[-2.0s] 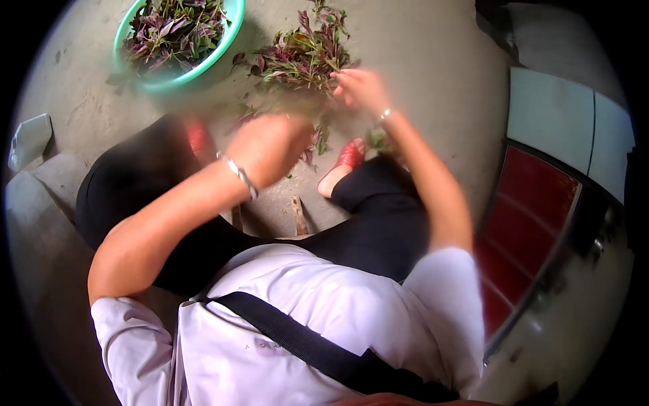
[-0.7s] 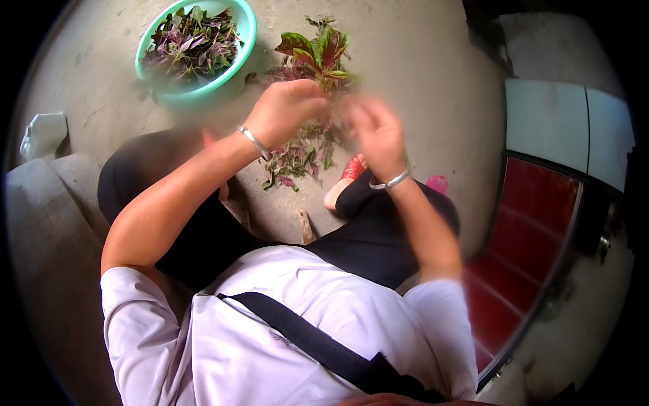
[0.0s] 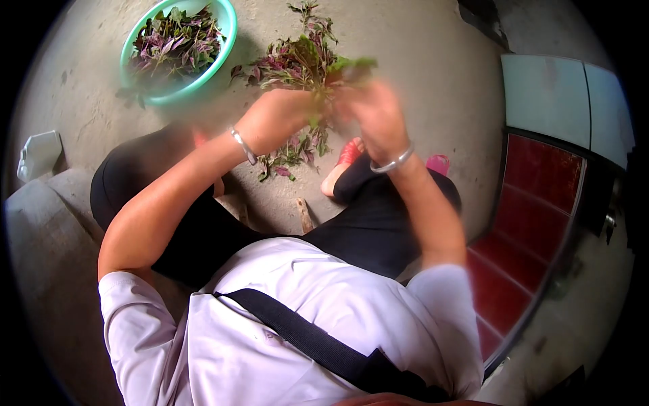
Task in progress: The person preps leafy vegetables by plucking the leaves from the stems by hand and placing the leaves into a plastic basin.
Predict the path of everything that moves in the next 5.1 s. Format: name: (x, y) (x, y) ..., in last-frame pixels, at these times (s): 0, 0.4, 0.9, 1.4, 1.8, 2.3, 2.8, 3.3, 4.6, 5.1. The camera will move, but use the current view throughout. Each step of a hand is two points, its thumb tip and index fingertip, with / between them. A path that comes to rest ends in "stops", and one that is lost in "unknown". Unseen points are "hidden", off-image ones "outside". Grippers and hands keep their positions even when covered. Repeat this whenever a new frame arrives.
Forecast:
leafy amaranth stem: (329, 79) (340, 90) (339, 94) (341, 99) (342, 109) (336, 109) (335, 108) (342, 92) (386, 85) (384, 139)
left hand: (319, 118)/(325, 114) (319, 117)/(323, 109) (321, 131)/(327, 126) (322, 138)/(328, 136) (323, 144)/(331, 142) (322, 145)/(327, 146) (322, 145)/(329, 146) (320, 93)/(329, 87) (287, 101)/(291, 102) (287, 158)/(287, 151)
right hand: (341, 90)/(333, 81) (344, 90)/(339, 85) (343, 90)/(339, 85) (337, 101)/(337, 87) (335, 95)/(333, 83) (342, 102)/(327, 92) (330, 107)/(322, 108) (334, 106)/(328, 103) (379, 98)/(383, 96) (385, 113)/(384, 111)

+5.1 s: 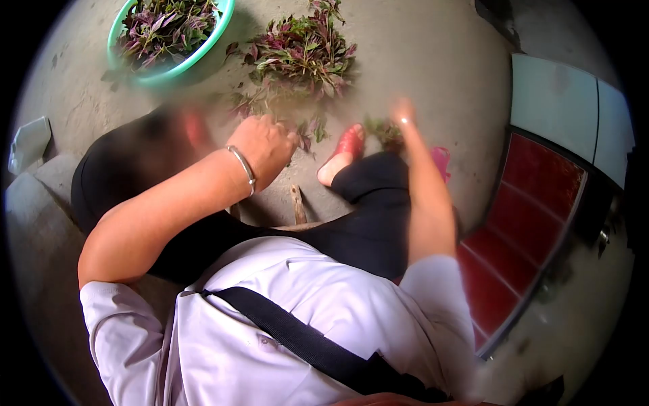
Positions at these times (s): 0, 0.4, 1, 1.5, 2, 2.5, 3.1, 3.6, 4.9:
leafy amaranth stem: hidden (321, 41) (344, 15) (307, 22) (303, 31) (314, 51) (324, 57) (337, 65) (347, 83)
left hand: (281, 153)/(281, 144) (274, 153)/(282, 132) (318, 82)/(311, 75) (317, 88)/(322, 82) (309, 93)/(308, 81) (309, 96)/(312, 82) (304, 93)/(313, 79) (309, 106)/(323, 93) (313, 122)/(320, 113)
right hand: (390, 103)/(389, 100) (331, 59)/(336, 59) (356, 62)/(351, 62) (347, 101)/(339, 102) (342, 97)/(344, 85) (358, 94)/(363, 81) (366, 101)/(376, 69) (382, 95)/(376, 84) (370, 92)/(363, 72)

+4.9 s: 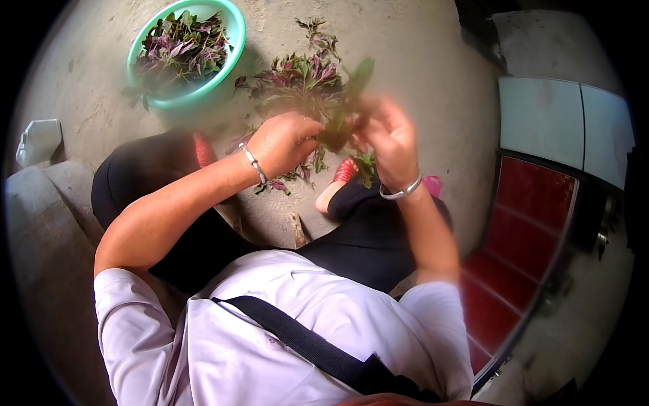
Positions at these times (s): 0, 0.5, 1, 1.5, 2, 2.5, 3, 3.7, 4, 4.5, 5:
leafy amaranth stem: (343, 112) (342, 115) (345, 107) (316, 68) (325, 89) (337, 97) (339, 94) (328, 90) (324, 84) (320, 75) (319, 75)
left hand: (316, 144)/(321, 137) (313, 141)/(320, 134) (316, 139)/(315, 129) (318, 116)/(320, 118) (319, 146)/(319, 153) (323, 136)/(326, 147) (300, 96)/(300, 103) (323, 109)/(327, 109) (316, 105)/(313, 99) (310, 93)/(308, 86) (308, 87)/(305, 80)
right hand: (361, 117)/(355, 102) (356, 114)/(354, 103) (380, 91)/(379, 90) (343, 125)/(342, 112) (351, 106)/(342, 99) (355, 103)/(348, 105) (374, 87)/(369, 89) (345, 107)/(338, 107) (359, 102)/(360, 89) (372, 99)/(348, 108) (349, 124)/(333, 121)

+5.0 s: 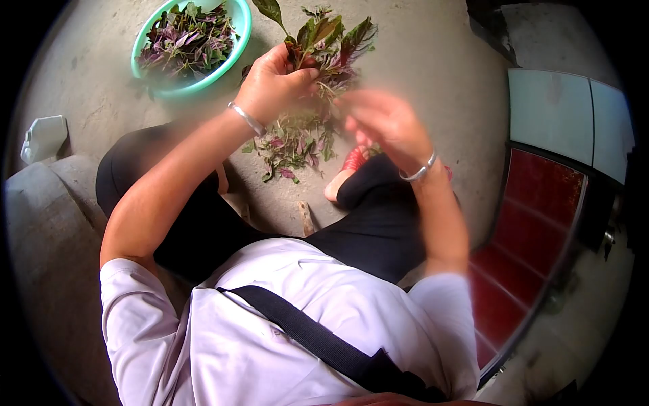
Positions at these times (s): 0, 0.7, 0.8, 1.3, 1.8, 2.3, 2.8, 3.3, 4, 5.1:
leafy amaranth stem: (327, 59) (341, 80) (362, 81) (405, 80) (444, 82) (347, 69) (385, 99) hidden hidden hidden
leafy amaranth stem: hidden hidden hidden hidden hidden hidden hidden (328, 84) (312, 57) outside
left hand: (316, 71)/(312, 64) (313, 77)/(318, 69) (303, 71)/(311, 63) (295, 75)/(313, 57) (299, 65)/(310, 60) (328, 77)/(351, 79) (280, 49)/(287, 48) (275, 48)/(286, 44) (247, 39)/(258, 34) (324, 68)/(328, 78)
right hand: (358, 108)/(341, 104) (351, 90)/(345, 87) (362, 87)/(351, 82) (424, 79)/(417, 73) (444, 79)/(430, 72) (322, 107)/(328, 95) (386, 122)/(386, 121) (356, 110)/(355, 110) (325, 95)/(328, 96) (341, 127)/(332, 124)

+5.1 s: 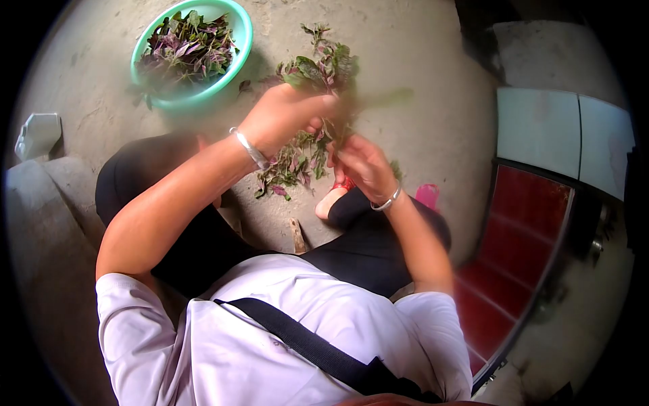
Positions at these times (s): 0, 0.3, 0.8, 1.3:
leafy amaranth stem: (331, 87) (364, 89) (347, 134) (369, 164)
left hand: (331, 97)/(332, 106) (321, 82)/(324, 99) (318, 128)/(339, 119) (300, 85)/(298, 81)
right hand: (341, 152)/(332, 148) (350, 147)/(340, 146) (349, 150)/(336, 152) (355, 154)/(346, 154)

